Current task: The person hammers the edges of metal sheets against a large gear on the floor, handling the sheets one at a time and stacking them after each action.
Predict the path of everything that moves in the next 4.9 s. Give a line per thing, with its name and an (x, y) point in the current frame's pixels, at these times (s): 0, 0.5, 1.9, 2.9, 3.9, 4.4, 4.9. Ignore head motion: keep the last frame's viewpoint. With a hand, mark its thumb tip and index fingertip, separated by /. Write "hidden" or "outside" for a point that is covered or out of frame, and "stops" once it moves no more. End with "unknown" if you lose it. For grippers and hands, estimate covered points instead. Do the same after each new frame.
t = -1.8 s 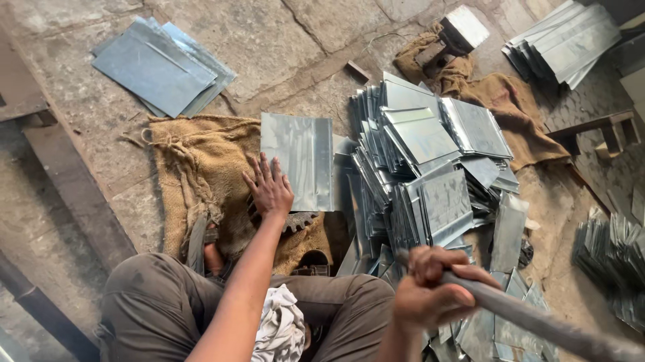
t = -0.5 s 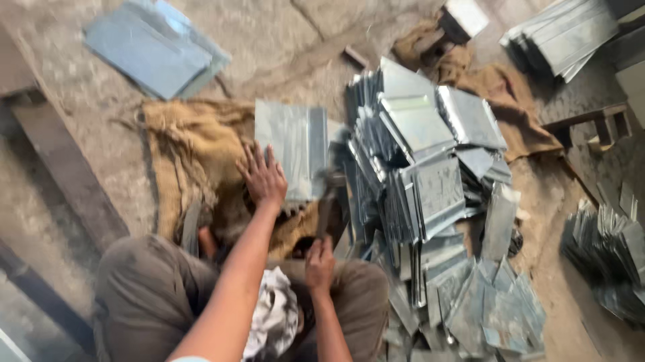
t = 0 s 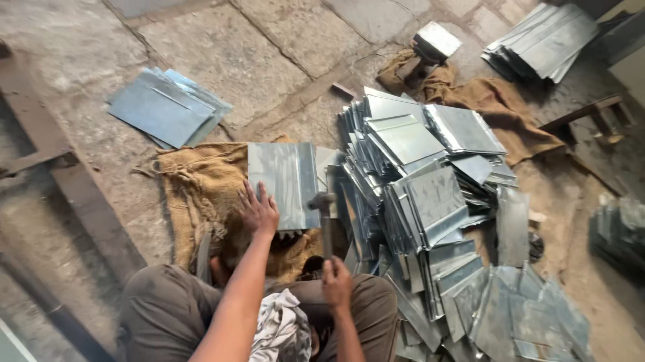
hammer: (326, 223) (387, 229) (368, 221) (342, 214) (323, 211) (320, 213) (326, 211)
creased galvanized metal sheet: (284, 186) (277, 184) (270, 206) (274, 188) (284, 167) stops
left hand: (271, 198)/(258, 182) (253, 197)/(245, 195) (255, 228)/(240, 226) (270, 200)/(243, 209) (281, 177)/(266, 161) stops
right hand: (328, 259)/(331, 255) (364, 256)/(363, 257) (358, 253)/(354, 252) (340, 249)/(336, 251) (318, 242)/(324, 238) (318, 243)/(323, 236) (324, 244)/(322, 253)

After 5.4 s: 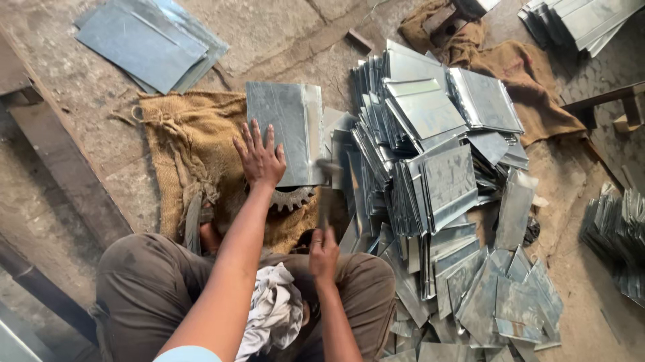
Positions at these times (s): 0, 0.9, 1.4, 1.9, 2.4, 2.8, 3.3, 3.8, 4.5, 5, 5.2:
hammer: (326, 191) (344, 190) (323, 202) (327, 207) (352, 211) (355, 204) (350, 210) (363, 219) (333, 205) (334, 205) (375, 198)
creased galvanized metal sheet: (285, 134) (286, 134) (284, 134) (282, 140) (275, 205) (273, 221) (278, 217) (278, 217) (278, 218) (277, 211) (277, 208)
left hand: (279, 143)/(269, 124) (275, 143)/(267, 124) (275, 144)/(266, 124) (277, 150)/(264, 127) (271, 227)/(249, 197) (265, 238)/(252, 204) (268, 229)/(252, 198) (267, 227)/(253, 198) (264, 224)/(251, 194) (264, 216)/(249, 189) (264, 216)/(249, 187)
right hand: (318, 229)/(315, 228) (327, 231)/(323, 238) (318, 238)/(316, 244) (334, 249)/(330, 258) (346, 253)/(338, 261) (348, 259)/(338, 261) (320, 247)/(324, 246) (326, 250)/(323, 252) (324, 247)/(322, 256) (330, 246)/(326, 256) (349, 254)/(339, 258)

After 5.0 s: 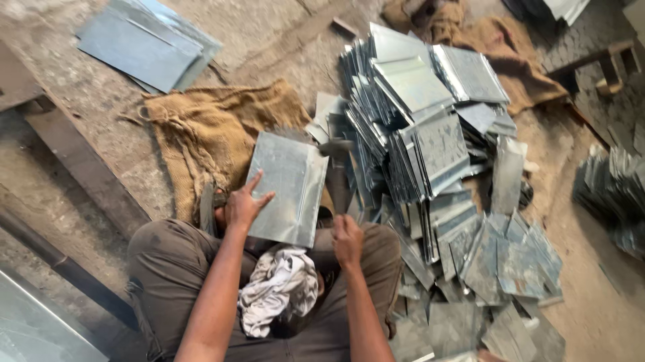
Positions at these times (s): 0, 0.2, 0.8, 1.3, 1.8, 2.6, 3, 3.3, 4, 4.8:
hammer: (338, 173) (374, 160) (337, 169) (323, 176) (370, 173) (328, 201) (324, 206) (322, 204) (307, 199) (312, 194)
creased galvanized metal sheet: (285, 189) (284, 185) (284, 188) (282, 189) (269, 166) (248, 146) (192, 79) (149, 38) stops
left hand: (274, 191)/(258, 168) (274, 190)/(258, 166) (273, 193)/(259, 169) (274, 194)/(260, 169) (241, 169)/(237, 162) (213, 169)/(212, 172) (165, 109)/(149, 111) (164, 123)/(137, 127) (434, 204)/(431, 169) (419, 206)/(399, 181)
right hand: (337, 210)/(334, 221) (354, 213)/(345, 218) (328, 208)/(326, 217) (328, 215)/(326, 221) (362, 215)/(354, 216) (325, 218)/(328, 227) (320, 223)/(327, 236) (317, 221)/(325, 235) (300, 226)/(313, 233) (300, 222)/(311, 227)

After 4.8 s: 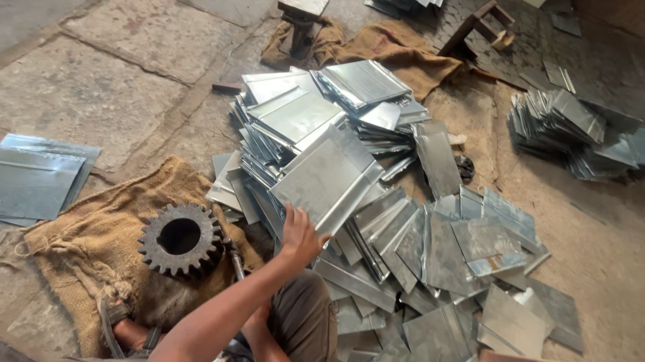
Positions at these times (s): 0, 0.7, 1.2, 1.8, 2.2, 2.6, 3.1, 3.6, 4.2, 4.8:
hammer: (237, 263) (240, 279) (236, 277) (232, 275) (234, 275) (232, 273) (240, 278) (233, 269) (245, 256) (216, 255)
galvanized metal sheet with folded edge: (328, 181) (300, 213) (223, 240) (173, 260) (165, 261) (137, 234) (302, 136) (153, 238) (168, 279) (171, 283)
left hand: (330, 237)/(305, 219) (279, 219)/(270, 214) (185, 255)/(189, 267) (163, 283)/(143, 292) (144, 287)/(127, 299) (107, 257)/(91, 269) (267, 139)/(264, 141) (110, 260)/(114, 265) (155, 295)/(129, 295) (161, 297)/(143, 300)
right hand: (231, 300)/(248, 299) (232, 293)/(248, 289) (232, 299)/(245, 298) (229, 301)/(247, 298) (232, 302)/(250, 299) (228, 301)/(247, 297) (231, 296)/(248, 293) (230, 294)/(245, 294) (249, 276)/(257, 284) (220, 292)/(228, 291)

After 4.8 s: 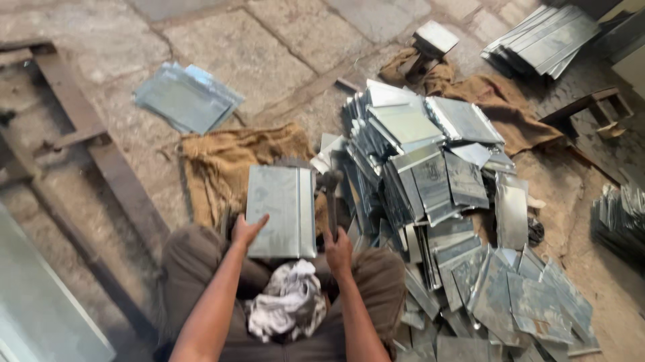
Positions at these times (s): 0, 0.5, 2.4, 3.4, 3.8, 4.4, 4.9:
hammer: (332, 201) (463, 138) (370, 181) (387, 155) (400, 186) (510, 198) (467, 135)
galvanized metal sheet with folded edge: (281, 212) (284, 209) (283, 198) (278, 181) (284, 181) (281, 173) (283, 169)
left hand: (270, 220)/(251, 218) (273, 216)/(253, 215) (272, 205)/(251, 205) (272, 190)/(249, 190) (275, 187)/(253, 191) (272, 178)/(253, 184) (275, 175)/(256, 180)
right hand: (326, 229)/(329, 233) (397, 175)/(389, 168) (348, 189)/(361, 177) (375, 203)/(366, 205) (354, 200)/(362, 189) (428, 192)/(418, 174) (403, 189)/(390, 188)

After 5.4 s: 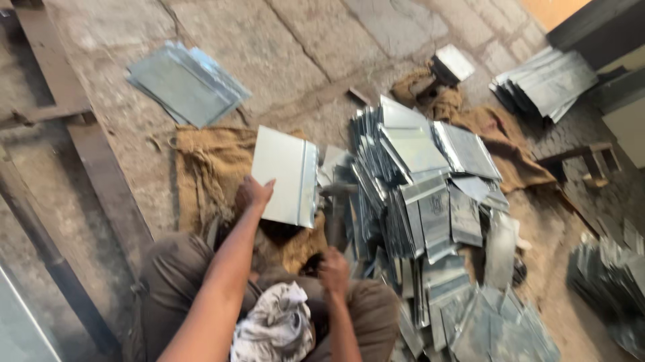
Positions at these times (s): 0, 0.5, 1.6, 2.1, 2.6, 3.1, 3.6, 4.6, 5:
hammer: (338, 213) (456, 239) (447, 212) (330, 214) (505, 218) (411, 187) (360, 189) (327, 213) (428, 213)
galvanized metal sheet with folded edge: (283, 177) (282, 164) (284, 160) (280, 155) (283, 147) (283, 150) (285, 147) (284, 157) (284, 159)
left hand: (274, 176)/(250, 174) (274, 171)/(254, 174) (275, 165)/(254, 169) (272, 163)/(253, 169) (270, 148)/(247, 157) (273, 153)/(253, 164) (273, 151)/(252, 161) (273, 161)/(254, 174) (274, 162)/(255, 175)
right hand: (332, 241)/(328, 242) (381, 234)/(374, 229) (403, 251)/(389, 251) (329, 246)/(322, 258) (420, 230)/(405, 221) (364, 230)/(358, 234) (346, 232)/(341, 236) (330, 231)/(323, 237) (371, 226)/(360, 228)

